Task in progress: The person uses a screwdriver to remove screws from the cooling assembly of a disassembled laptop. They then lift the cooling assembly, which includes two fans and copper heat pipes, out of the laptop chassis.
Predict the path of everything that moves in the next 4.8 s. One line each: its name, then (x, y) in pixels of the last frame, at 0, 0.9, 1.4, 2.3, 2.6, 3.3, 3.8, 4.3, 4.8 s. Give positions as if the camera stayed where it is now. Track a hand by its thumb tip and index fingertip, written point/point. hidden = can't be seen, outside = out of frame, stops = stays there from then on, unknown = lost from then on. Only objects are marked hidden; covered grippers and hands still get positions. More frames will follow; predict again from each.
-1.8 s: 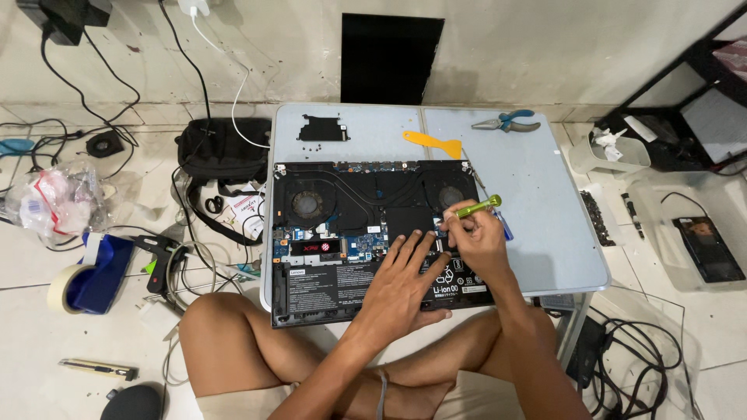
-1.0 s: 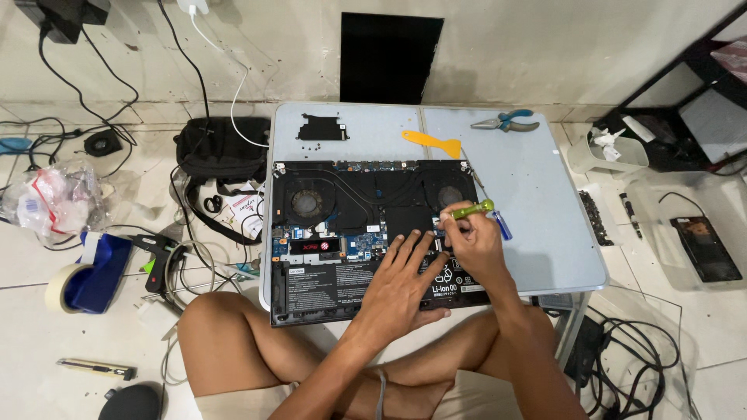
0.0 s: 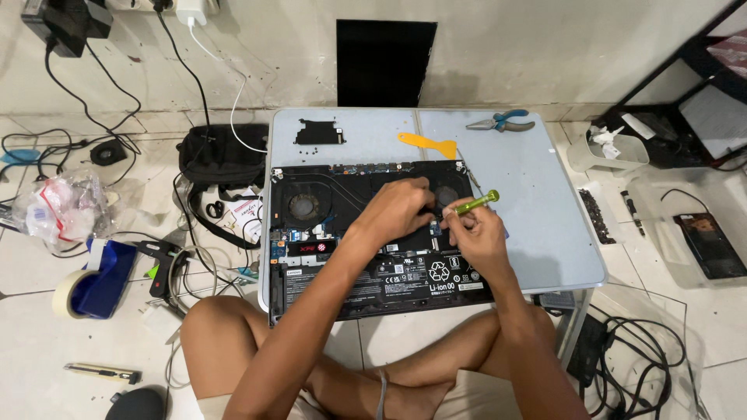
green precision screwdriver: (475, 203) (476, 204) (476, 203) (483, 198) (481, 204) (470, 209) (477, 203) (475, 204) (495, 199)
left hand: (426, 219)/(427, 210) (433, 220)/(439, 178) (433, 222)/(436, 175) (430, 223)/(442, 173) (431, 222)/(438, 176) (429, 216)/(434, 180) (432, 221)/(434, 180) (432, 220)/(430, 182) (438, 206)/(436, 179)

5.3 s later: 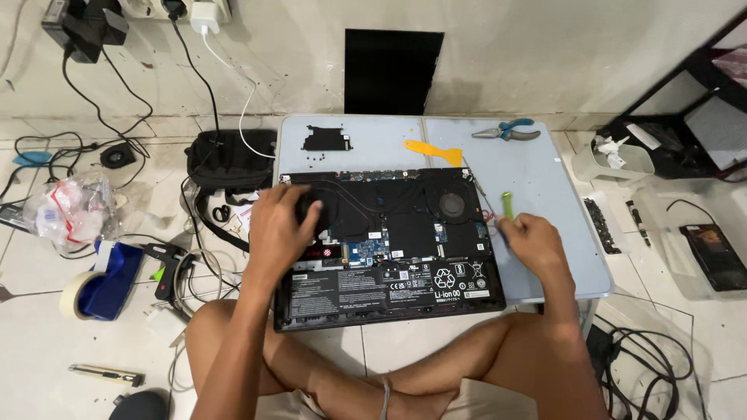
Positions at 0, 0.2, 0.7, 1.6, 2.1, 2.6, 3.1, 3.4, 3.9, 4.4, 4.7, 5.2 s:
green precision screwdriver: (508, 208) (485, 199) stops
dual-fan cooling assembly: (381, 202) (381, 202) (381, 204) (378, 202) (377, 200) (376, 195) (376, 193) (379, 192) (383, 188) (383, 182) (380, 177) (375, 181)
left hand: (318, 205)/(310, 191) (306, 213)/(293, 197) (294, 215)/(276, 206) (284, 210)/(278, 202) (281, 207)/(272, 196) (282, 206)/(271, 194) (283, 203)/(272, 191) (288, 205)/(277, 192) (289, 203)/(278, 189) (285, 195)/(273, 181) (279, 189)/(264, 174) (249, 179)/(233, 161)
right hand: (503, 220)/(516, 242) (494, 223)/(511, 243) (483, 204)/(484, 202) (474, 210)/(482, 201) (477, 208)/(483, 200) (477, 206)/(485, 198) (480, 205)/(488, 197) (481, 207)/(487, 196) (486, 204)/(493, 193) (492, 196)/(498, 185) (496, 191)/(502, 178) (505, 184)/(516, 173)

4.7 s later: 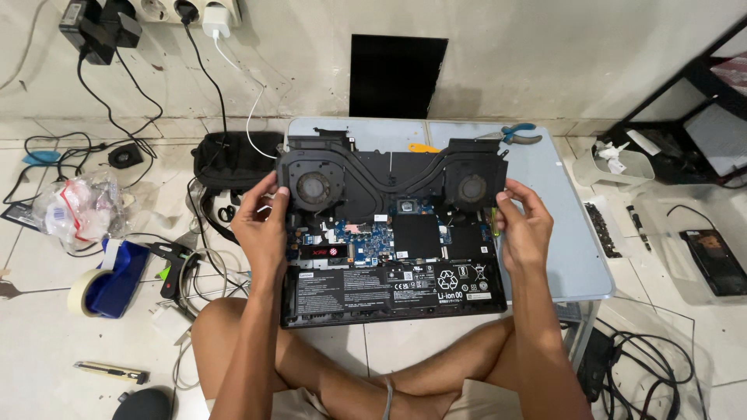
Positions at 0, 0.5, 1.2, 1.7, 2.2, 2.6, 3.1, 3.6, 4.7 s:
dual-fan cooling assembly: (391, 178) (390, 180) (367, 211) (369, 212) (368, 238) (375, 284) (363, 273) (357, 244) (357, 247)
left hand: (288, 191)/(274, 175) (260, 180)/(245, 163) (243, 227)/(254, 200) (239, 224)/(267, 199) (236, 236)/(266, 219) (254, 293)/(261, 282) (244, 238)/(256, 229) (273, 166)/(290, 167) (296, 238)/(270, 209)
right hand: (499, 195)/(506, 182) (509, 187)/(519, 177) (497, 218)/(491, 203) (492, 227)/(489, 210) (484, 253)/(486, 235) (494, 287)/(489, 269) (467, 324)/(493, 285) (425, 336)/(445, 307) (509, 232)/(516, 241)

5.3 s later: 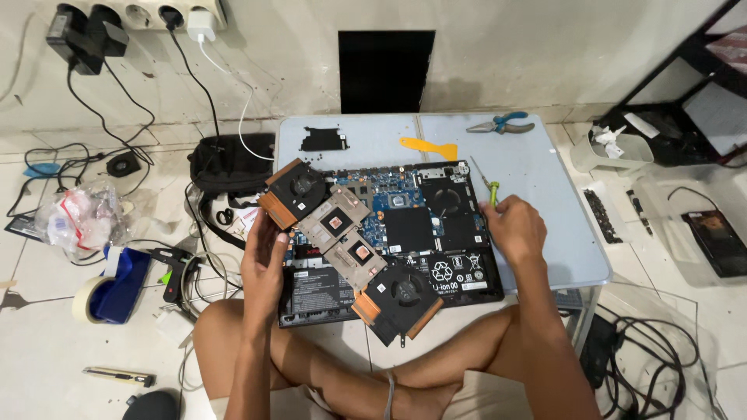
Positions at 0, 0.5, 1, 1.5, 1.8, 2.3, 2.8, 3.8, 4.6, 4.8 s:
green precision screwdriver: (493, 198) (511, 195) (499, 214) (467, 224) (463, 225) (447, 231) (437, 235) (430, 232) (428, 228) (428, 226)
right hand: (484, 206)/(498, 214) (510, 196)/(505, 200) (486, 226)/(493, 210) (457, 236)/(462, 223) (455, 238)/(459, 225) (446, 244)/(448, 234) (440, 238)/(453, 238) (432, 235)/(439, 233) (442, 235)/(438, 224) (432, 233)/(438, 221)

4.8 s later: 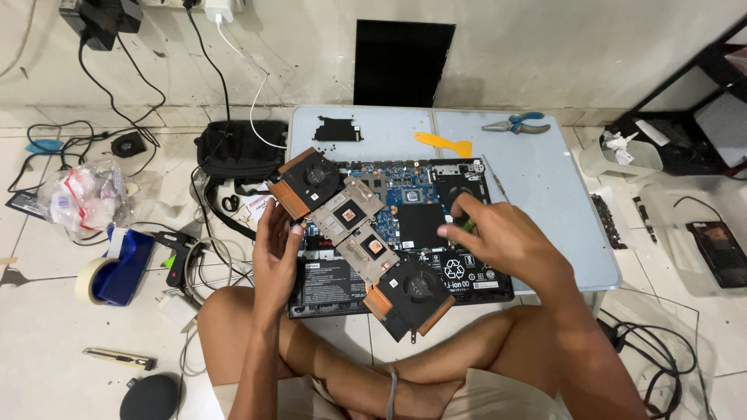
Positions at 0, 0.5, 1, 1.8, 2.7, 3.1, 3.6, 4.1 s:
green precision screwdriver: (466, 226) (463, 228) (467, 227) (478, 231) (497, 226) (484, 237) (518, 214) (553, 200)
tiny black screw: hidden hidden hidden hidden (440, 231) (421, 240) hidden hidden
left hand: (303, 227)/(272, 196) (302, 227)/(272, 197) (302, 228)/(271, 197) (304, 230)/(271, 198) (335, 237)/(336, 221) (428, 252)/(423, 233) (358, 160)/(355, 160) (334, 142)/(332, 142)
right hand: (449, 231)/(454, 219) (458, 236)/(452, 219) (458, 228)/(459, 223) (464, 240)/(461, 218) (504, 225)/(503, 217) (495, 233)/(489, 229) (527, 215)/(524, 213) (555, 205)/(555, 199)

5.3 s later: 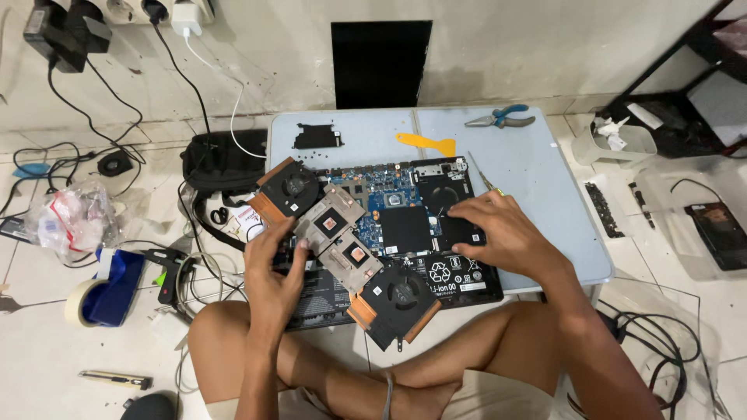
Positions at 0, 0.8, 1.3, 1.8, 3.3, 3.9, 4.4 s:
black SSD cover plate: (460, 232) (456, 234) (461, 233) (431, 149) (363, 145) stops
left hand: (305, 243)/(293, 218) (306, 249)/(290, 221) (304, 249)/(285, 220) (305, 249)/(285, 220) (257, 209)/(248, 193) (254, 192)/(260, 191) (237, 198)/(235, 198)
right hand: (456, 248)/(449, 218) (452, 250)/(447, 227) (457, 244)/(450, 218) (430, 161)/(426, 144) (457, 314)/(441, 335) (418, 329)/(413, 330) (435, 320)/(432, 323)

